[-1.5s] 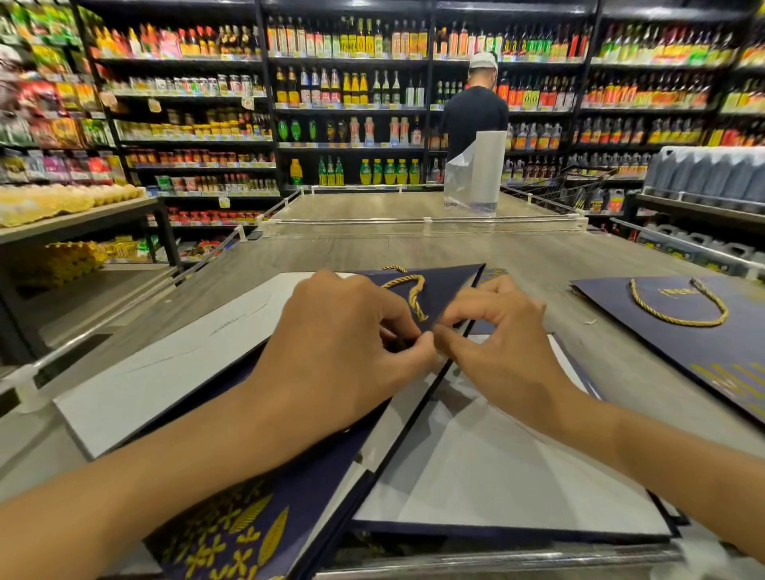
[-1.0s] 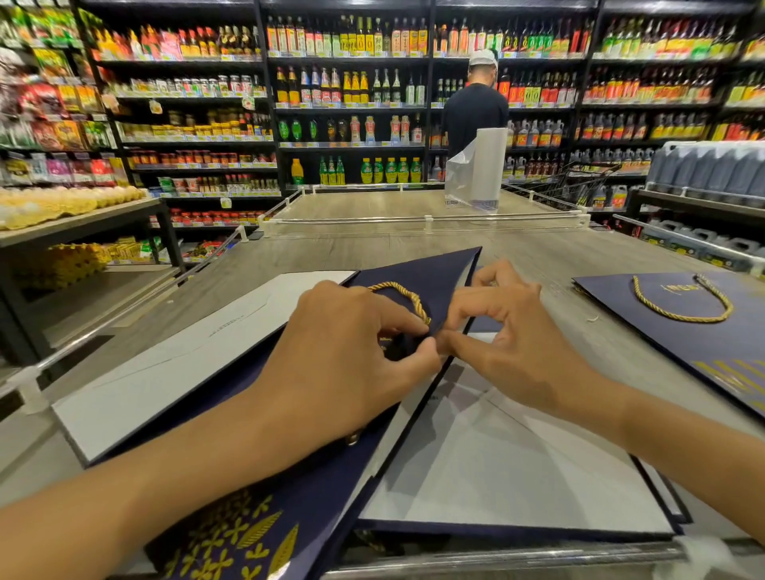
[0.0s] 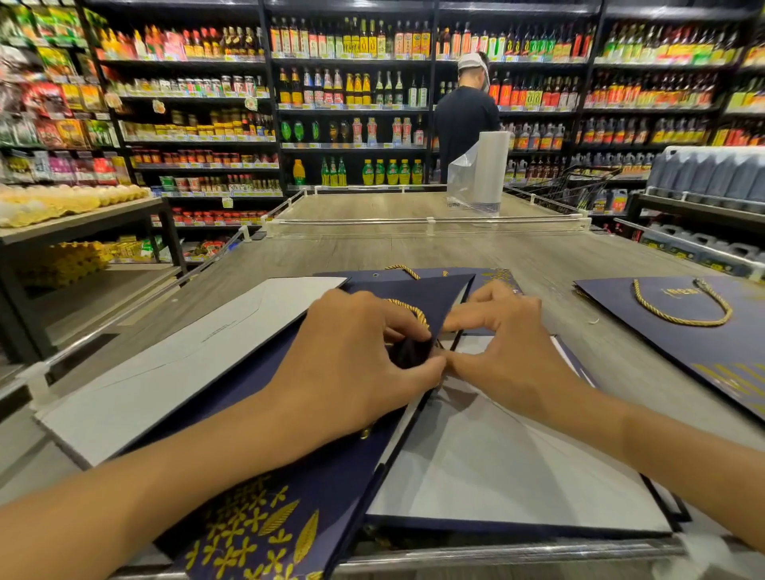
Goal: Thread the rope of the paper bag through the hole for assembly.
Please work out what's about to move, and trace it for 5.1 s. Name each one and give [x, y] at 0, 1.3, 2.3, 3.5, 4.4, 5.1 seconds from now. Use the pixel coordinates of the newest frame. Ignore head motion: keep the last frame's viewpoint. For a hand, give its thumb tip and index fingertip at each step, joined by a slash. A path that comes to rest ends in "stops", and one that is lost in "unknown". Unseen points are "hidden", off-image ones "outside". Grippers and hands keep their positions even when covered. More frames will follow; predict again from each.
navy paper gift bag with gold rope handles: [263, 389] [204, 47] [449, 333] [475, 381] [490, 389] [485, 389]
left hand: [454, 355]/[438, 332] outside [347, 344]/[319, 324] [336, 334]/[323, 353] [349, 366]/[362, 362] [366, 365]/[372, 352]
right hand: [423, 354]/[417, 345] [400, 166]/[370, 195] [433, 481]/[359, 441] [376, 377]/[376, 381] [361, 332]/[351, 324] [393, 323]/[387, 331]

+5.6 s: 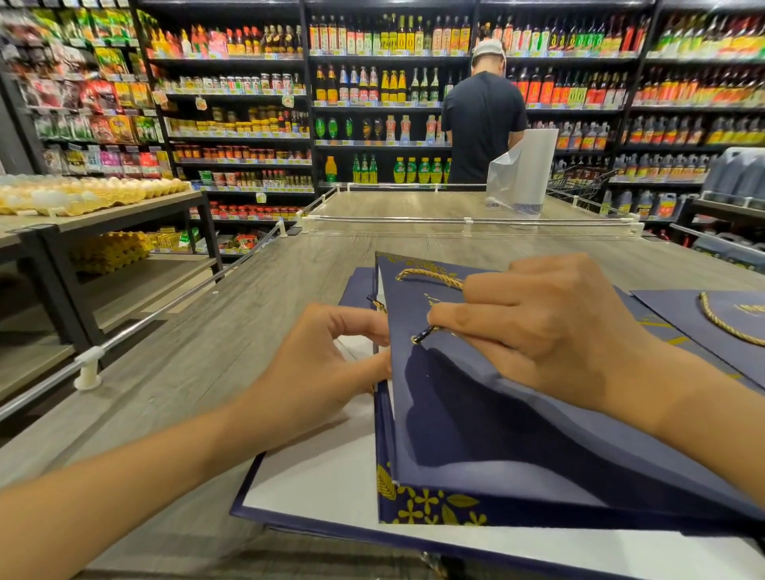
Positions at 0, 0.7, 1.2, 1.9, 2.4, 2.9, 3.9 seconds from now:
navy paper gift bag with gold rope handles: [556, 407] [544, 381] [537, 383] [537, 404] [522, 419] [525, 417] [556, 388]
left hand: [421, 351]/[426, 358] [399, 322]/[405, 316] [433, 353]/[416, 357] [429, 338]/[440, 338] [437, 350]/[438, 338] [425, 349]/[414, 363] [405, 321]/[421, 335]
right hand: [454, 335]/[441, 336] [392, 400]/[350, 274] [398, 374]/[419, 332] [433, 340]/[427, 337] [427, 328]/[425, 335] [396, 404]/[478, 374] [436, 295]/[458, 326]

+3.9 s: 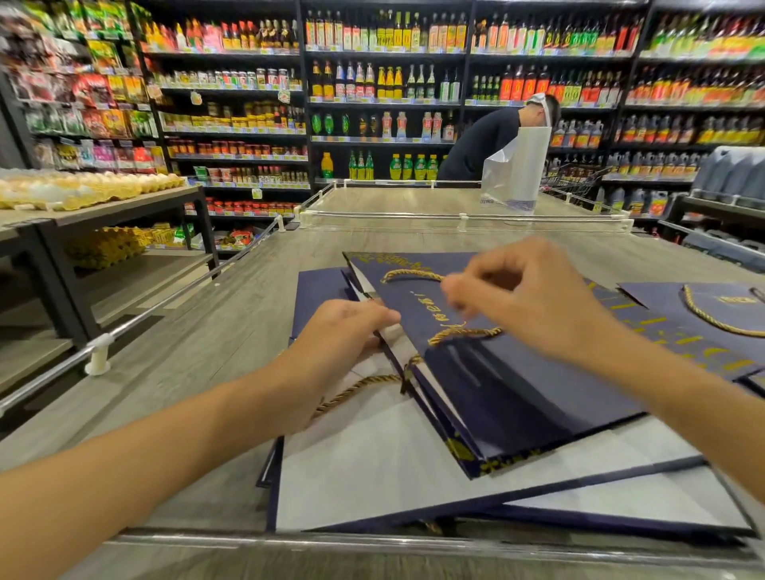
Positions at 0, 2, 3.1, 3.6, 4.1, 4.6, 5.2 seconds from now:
navy paper gift bag with gold rope handles: [538, 359] outside outside outside stops
navy paper gift bag with gold rope handles: [382, 442] [382, 442] [382, 442] [497, 353] [390, 348] [377, 381] [405, 368]
left hand: [403, 308]/[418, 321] [731, 318]/[741, 310] [764, 336]/[720, 285] [550, 317]/[517, 275] [580, 454]/[531, 399] [495, 437]/[455, 402] [515, 439]/[515, 377]
right hand: [432, 282]/[452, 311] outside outside [626, 304]/[615, 306] [574, 438]/[595, 485] [511, 383]/[513, 392] [623, 228]/[661, 256]

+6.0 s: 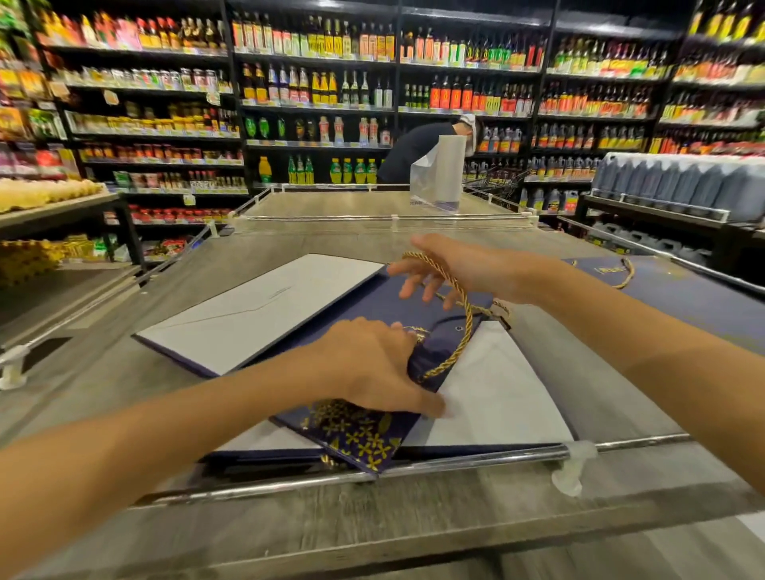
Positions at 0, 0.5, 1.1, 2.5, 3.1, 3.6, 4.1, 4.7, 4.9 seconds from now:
navy paper gift bag with gold rope handles: [323, 335] [343, 333] [345, 319] [333, 302] [325, 281] [318, 284] [313, 285] [313, 286] [307, 288]
left hand: [457, 416]/[423, 333] [326, 432]/[375, 338] [378, 388]/[360, 337] [367, 326]/[372, 315] [359, 290]/[379, 269] [354, 291]/[376, 268] [359, 294]/[371, 261] [359, 297]/[370, 276] [352, 302]/[360, 289]
right hand: [408, 233]/[387, 275] [398, 325]/[401, 336] [405, 336]/[406, 329] [400, 246]/[395, 259] [367, 282]/[391, 294] [375, 275]/[391, 290] [370, 276]/[391, 293] [360, 310]/[394, 298] [401, 336]/[394, 250]

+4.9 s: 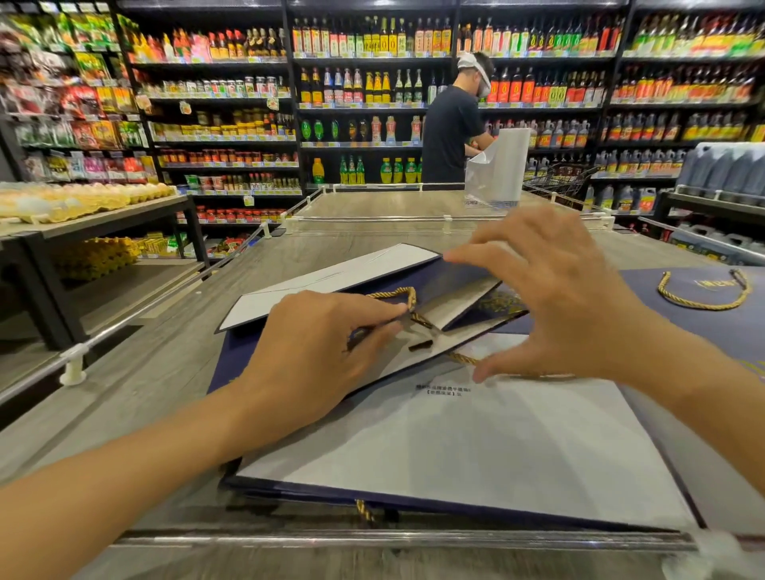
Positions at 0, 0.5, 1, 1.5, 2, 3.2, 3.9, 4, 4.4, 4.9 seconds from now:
navy paper gift bag with gold rope handles: [353, 309] [406, 228] [362, 13] [499, 367] [503, 381] [533, 406] [544, 401] stops
left hand: [404, 321]/[412, 303] [378, 261]/[396, 234] outside [354, 303]/[359, 311] [348, 321]/[331, 331] [387, 376]/[407, 370] [391, 390]/[393, 388] [391, 399]/[391, 400] [409, 365]/[435, 359] [410, 365]/[438, 352]
right hand: [459, 361]/[453, 259] [478, 260]/[512, 180] [400, 118]/[390, 117] [460, 273]/[474, 298] [477, 356]/[441, 334] [413, 348]/[409, 350] [408, 353]/[403, 354] [404, 361]/[401, 361] [406, 326]/[364, 310] [404, 324]/[369, 306]

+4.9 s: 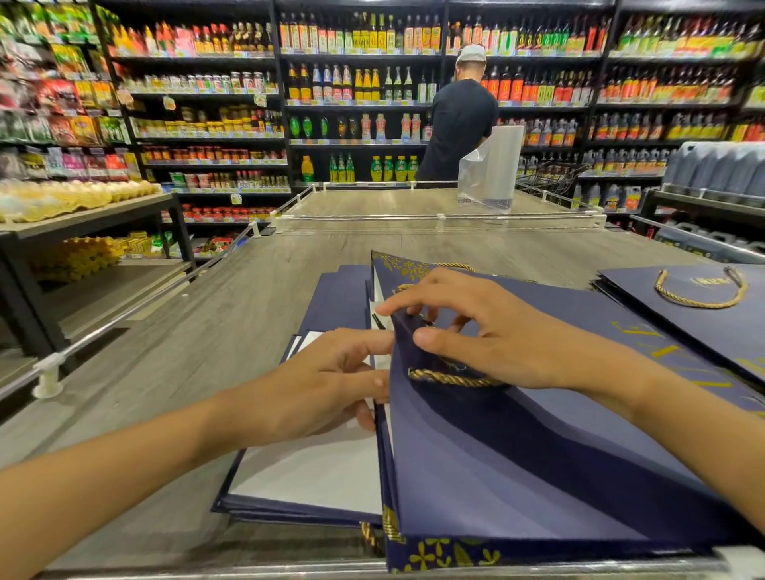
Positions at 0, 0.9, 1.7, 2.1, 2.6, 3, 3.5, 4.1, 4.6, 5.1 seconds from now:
navy paper gift bag with gold rope handles: [562, 413] [547, 398] [540, 395] [553, 406] [564, 410] [576, 414] [544, 383] [538, 345] [667, 189] outside
left hand: [416, 374]/[443, 359] [411, 346]/[410, 346] [407, 339]/[424, 342] [413, 345]/[431, 354] [424, 358]/[421, 374] [409, 357]/[420, 377] [363, 318]/[364, 329] [352, 284]/[369, 280] [586, 195]/[580, 184] outside/[711, 313]
right hand: [408, 330]/[370, 311] [403, 331]/[401, 332] [400, 342]/[400, 333] [411, 305]/[395, 309] [430, 302]/[398, 312] [434, 404]/[450, 377] [468, 275]/[464, 284] [619, 281]/[628, 296] outside outside

